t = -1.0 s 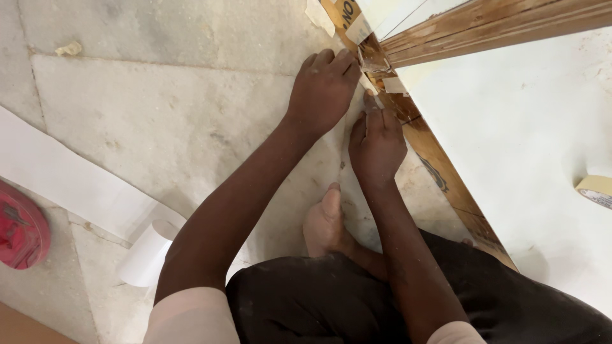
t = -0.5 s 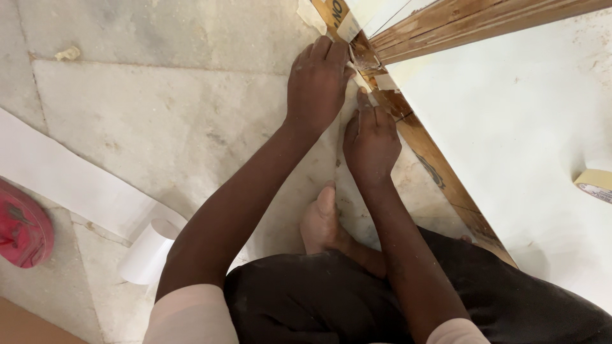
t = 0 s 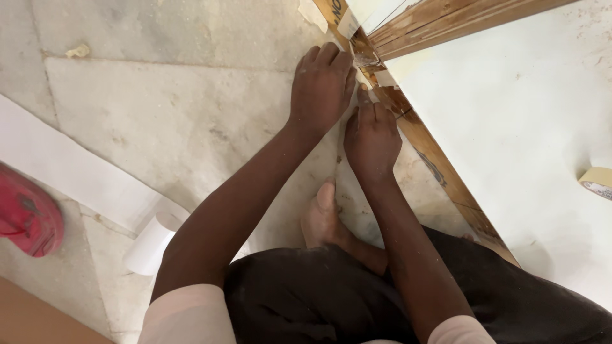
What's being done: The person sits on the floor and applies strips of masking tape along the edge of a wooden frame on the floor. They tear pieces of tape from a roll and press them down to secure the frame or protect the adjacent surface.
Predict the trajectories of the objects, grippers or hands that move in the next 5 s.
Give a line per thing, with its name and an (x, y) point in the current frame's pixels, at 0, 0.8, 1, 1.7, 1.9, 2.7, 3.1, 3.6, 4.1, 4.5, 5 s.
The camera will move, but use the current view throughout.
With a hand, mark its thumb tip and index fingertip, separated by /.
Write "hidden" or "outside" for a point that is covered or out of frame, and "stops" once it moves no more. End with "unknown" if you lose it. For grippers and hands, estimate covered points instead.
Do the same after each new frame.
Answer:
short strip of masking tape: (362, 78) (365, 84) (365, 81) (358, 74) (361, 72) (360, 91) (363, 91) (364, 92) (364, 86) (359, 84) (358, 81)
left hand: (351, 71)/(346, 64) (350, 73)/(343, 67) (350, 74)/(342, 66) (344, 66)/(336, 55) (343, 62)/(336, 47) (336, 109)/(351, 87) (332, 107)/(352, 80) (337, 99)/(353, 69) (339, 108)/(355, 70) (339, 92)/(340, 59) (337, 118)/(351, 85)
right hand: (357, 113)/(362, 88) (360, 121)/(363, 90) (357, 121)/(363, 87) (359, 113)/(360, 78) (361, 114)/(361, 76) (370, 124)/(364, 97) (369, 128)/(366, 96) (367, 146)/(369, 101) (364, 132)/(372, 84) (367, 132)/(370, 85) (366, 135)/(367, 88)

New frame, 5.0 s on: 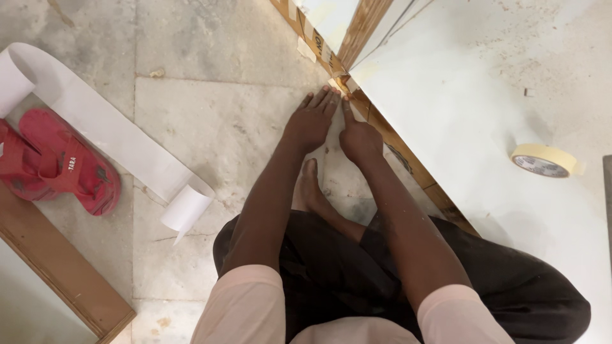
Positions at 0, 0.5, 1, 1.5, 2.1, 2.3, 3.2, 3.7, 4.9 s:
left hand: (326, 119)/(335, 96) (327, 120)/(338, 95) (341, 111)/(340, 90) (330, 111)/(337, 96) (325, 80)/(322, 44) (330, 80)/(326, 53) (323, 91)/(328, 68) (329, 91)/(331, 72) (334, 81)/(328, 65)
right hand: (349, 132)/(348, 98) (351, 134)/(352, 107) (347, 133)/(351, 115) (347, 140)/(346, 124) (325, 114)/(328, 88) (324, 111)/(331, 83) (336, 123)/(336, 93) (333, 113)/(338, 86) (342, 113)/(336, 90)

